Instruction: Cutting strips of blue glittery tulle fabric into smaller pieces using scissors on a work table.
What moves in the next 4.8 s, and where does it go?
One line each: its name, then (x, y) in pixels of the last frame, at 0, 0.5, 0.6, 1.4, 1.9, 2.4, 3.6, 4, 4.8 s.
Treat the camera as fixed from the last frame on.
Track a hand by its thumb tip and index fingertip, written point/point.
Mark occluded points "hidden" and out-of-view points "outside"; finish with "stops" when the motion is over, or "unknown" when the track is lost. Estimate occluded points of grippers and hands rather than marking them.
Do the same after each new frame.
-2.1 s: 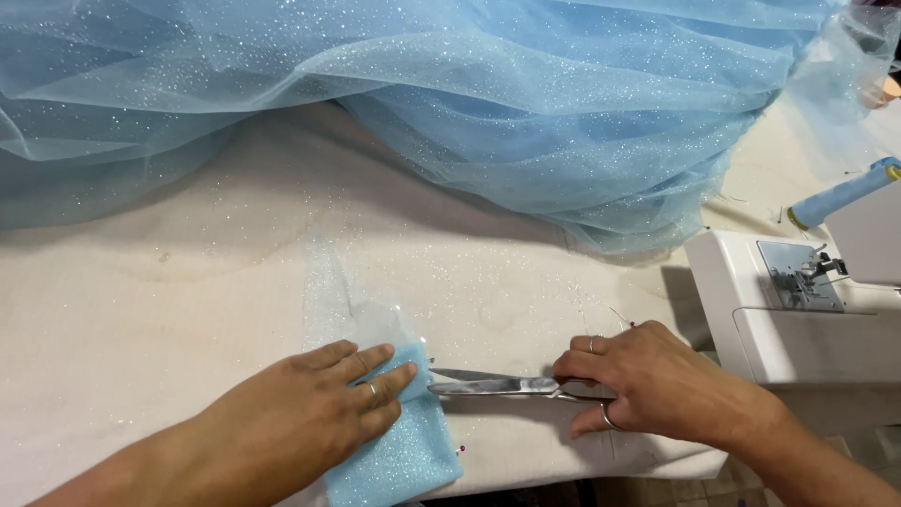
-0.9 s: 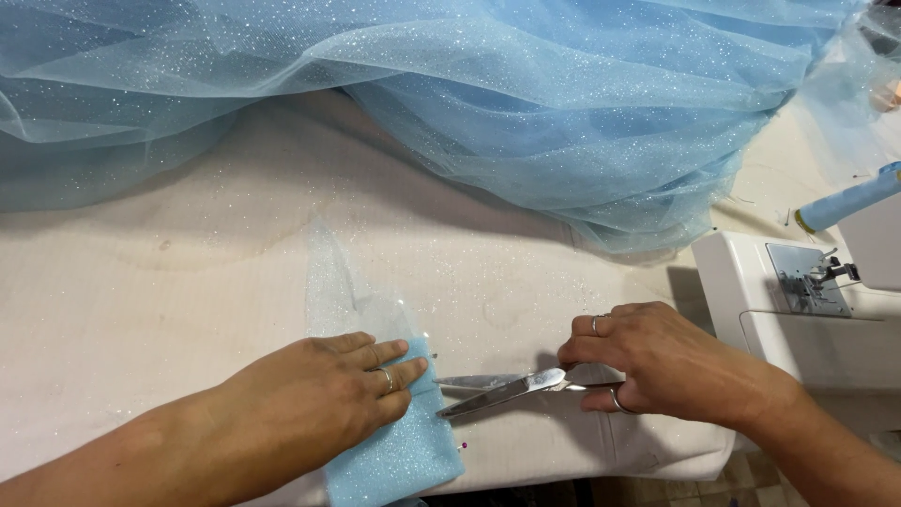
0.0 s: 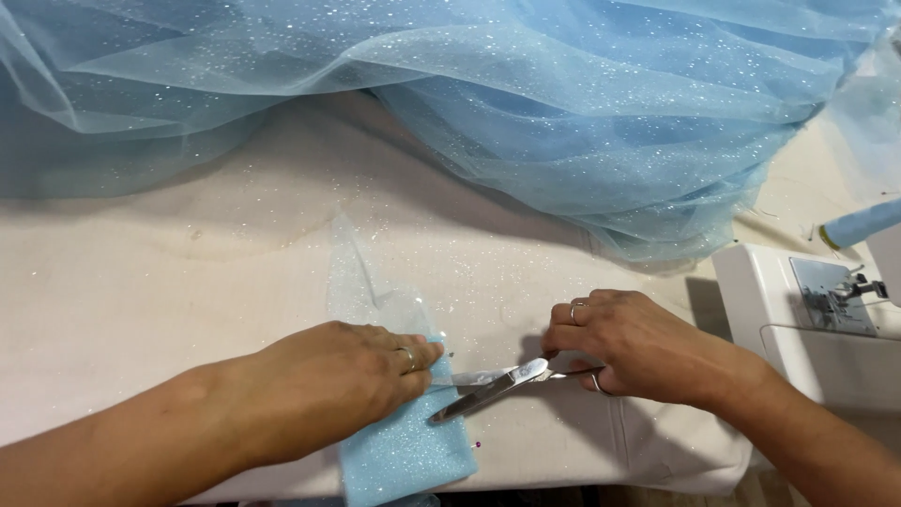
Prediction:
silver metal scissors: (528, 372) (497, 369) (497, 369) (500, 368) (494, 367) (490, 368) (490, 386) (465, 386) (444, 393)
left hand: (376, 402)/(419, 389) (381, 384)/(398, 395) (370, 380)/(395, 388) (344, 364)/(418, 365) (349, 367)/(419, 361) (350, 368)/(416, 364) (351, 368)/(413, 372) (362, 377)/(404, 380) (377, 393)/(405, 382)
right hand: (575, 373)/(546, 355) (536, 359)/(521, 349) (537, 361)/(527, 349) (543, 365)/(537, 350) (538, 365)/(527, 349) (536, 367)/(532, 355) (548, 401)/(535, 385) (522, 404)/(506, 386) (500, 405)/(495, 391)

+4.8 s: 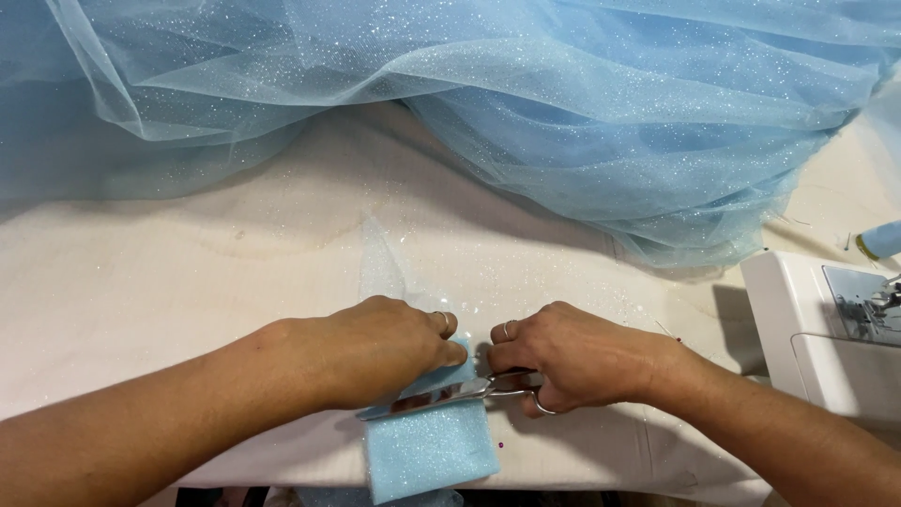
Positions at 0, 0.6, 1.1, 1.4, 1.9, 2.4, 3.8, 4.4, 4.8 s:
silver metal scissors: (470, 389) (552, 380) (615, 337) (587, 338) (583, 331) (568, 346) stops
blue glitter tulle strip: (429, 437) (429, 426) (422, 419) stops
pointed sheer tulle offcut: (391, 275) (391, 275) (391, 275) (426, 313) (202, 232) hidden hidden hidden hidden
dark red-headed pin: (476, 358) (476, 358) (476, 358) (476, 358) (476, 358) hidden hidden (480, 389) (548, 381)
left hand: (407, 386)/(432, 377) (378, 353)/(456, 352) (329, 340)/(389, 280) (373, 349)/(409, 307) (107, 295)/(156, 250) outside outside outside/(461, 384) outside/(467, 382)
right hand: (524, 402)/(520, 389) (577, 424)/(594, 414) (606, 411)/(656, 390) (615, 406)/(629, 372) (616, 400)/(612, 375) (526, 454)/(509, 367) (491, 422)/(477, 392) (477, 386)/(478, 378) (537, 448)/(528, 447)

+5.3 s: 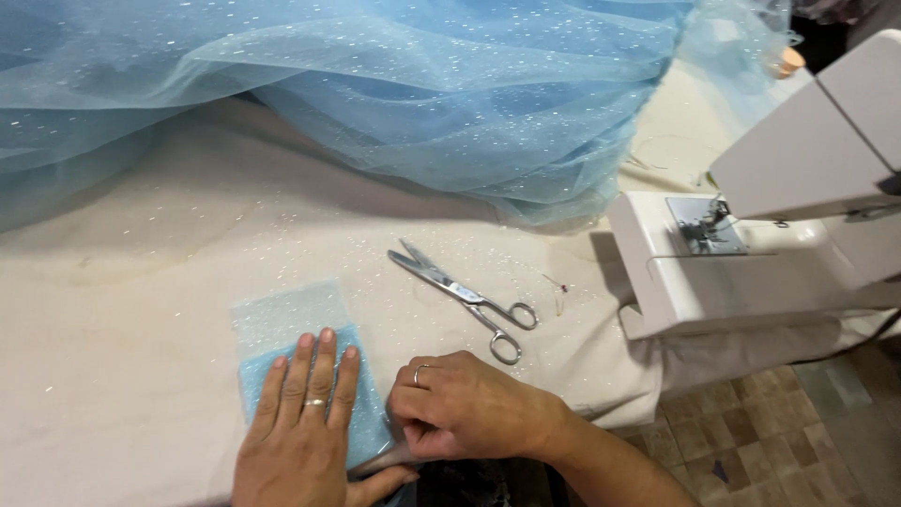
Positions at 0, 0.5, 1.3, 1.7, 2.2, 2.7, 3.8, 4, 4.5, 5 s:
blue glitter tulle strip: (310, 386) (310, 386) (326, 399) (329, 402) (237, 348) (177, 374) (82, 412) (67, 421) (105, 412) (83, 429)
dark red-headed pin: (502, 307) (564, 290) stops
pink-headed pin: (495, 341) (565, 293) (567, 304) stops
left hand: (420, 472)/(351, 347) (421, 476)/(351, 346) (274, 316)/(266, 273) (297, 325)/(289, 309) outside outside outside outside outside unknown
right hand: (409, 418)/(414, 416) (562, 303)/(573, 279) (313, 390)/(302, 341) (315, 388)/(306, 370) (331, 382)/(331, 384) (197, 364)/(137, 379) (193, 410)/(169, 425) (250, 378)/(211, 404) (384, 394)/(356, 399) (308, 374)/(299, 377)

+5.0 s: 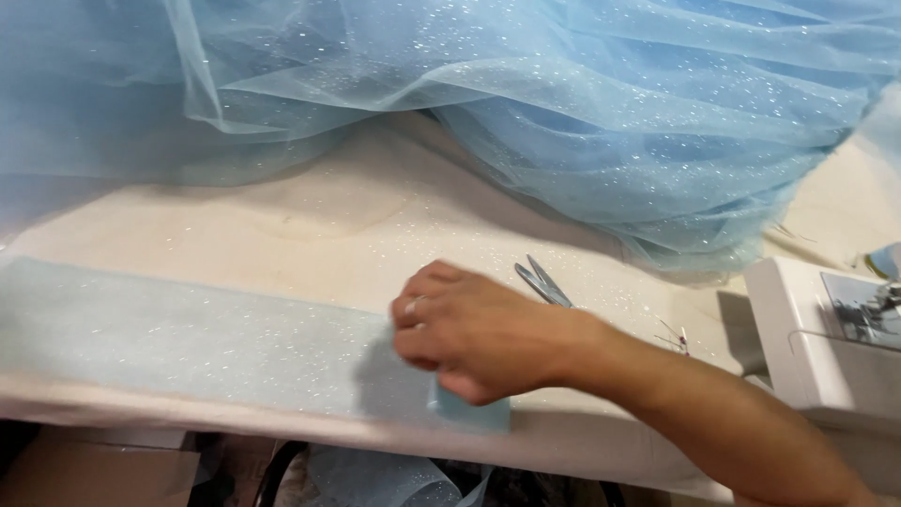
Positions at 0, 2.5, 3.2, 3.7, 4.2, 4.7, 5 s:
blue glitter tulle strip: (268, 359) (441, 386) hidden hidden hidden (96, 355) (127, 353)
green-headed pin: hidden (513, 406) (513, 406) (435, 355) (356, 303) stops
right hand: (445, 363)/(440, 364) (597, 406)/(613, 383) (590, 410)/(613, 386) (578, 414)/(582, 394) (370, 418)/(361, 410) (256, 385)/(266, 381) (347, 317)/(342, 314)

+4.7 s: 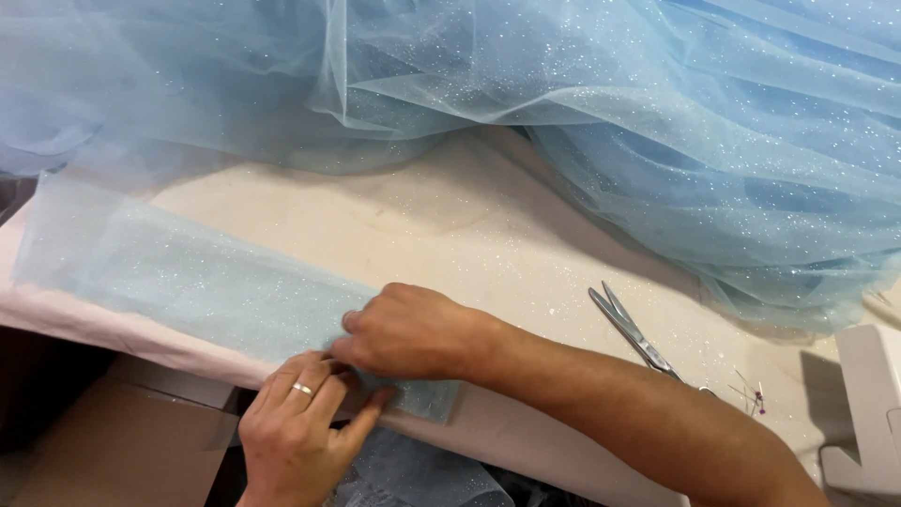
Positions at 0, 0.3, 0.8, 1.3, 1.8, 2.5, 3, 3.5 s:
blue glitter tulle strip: (246, 299) (269, 301) (277, 313) (363, 332) stops
dark green-headed pin: hidden hidden hidden (483, 393) (458, 382) hidden hidden hidden
left hand: (387, 375)/(348, 387) (390, 380)/(353, 386) (361, 391)/(346, 337) (402, 411)/(375, 357) (426, 399)/(378, 347) stops
right hand: (355, 352)/(360, 350) (439, 304)/(435, 300) (437, 321)/(411, 297) (574, 307)/(549, 330) (487, 393)/(486, 387) (546, 329)/(556, 323) (483, 302)/(479, 303) (718, 393)/(713, 372)

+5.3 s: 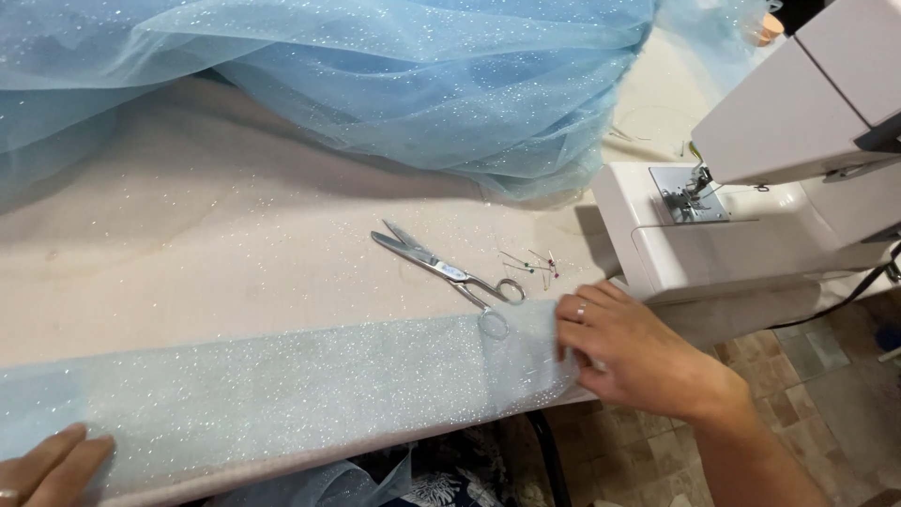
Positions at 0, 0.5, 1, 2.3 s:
silver metal scissors: (449, 270) (450, 271) (454, 275) (526, 377)
blue glitter tulle strip: (296, 397) (245, 383) (216, 375) (157, 325)
right hand: (574, 364)/(564, 362) (489, 313)/(488, 296) (488, 318)/(472, 290) (573, 408)/(561, 370)

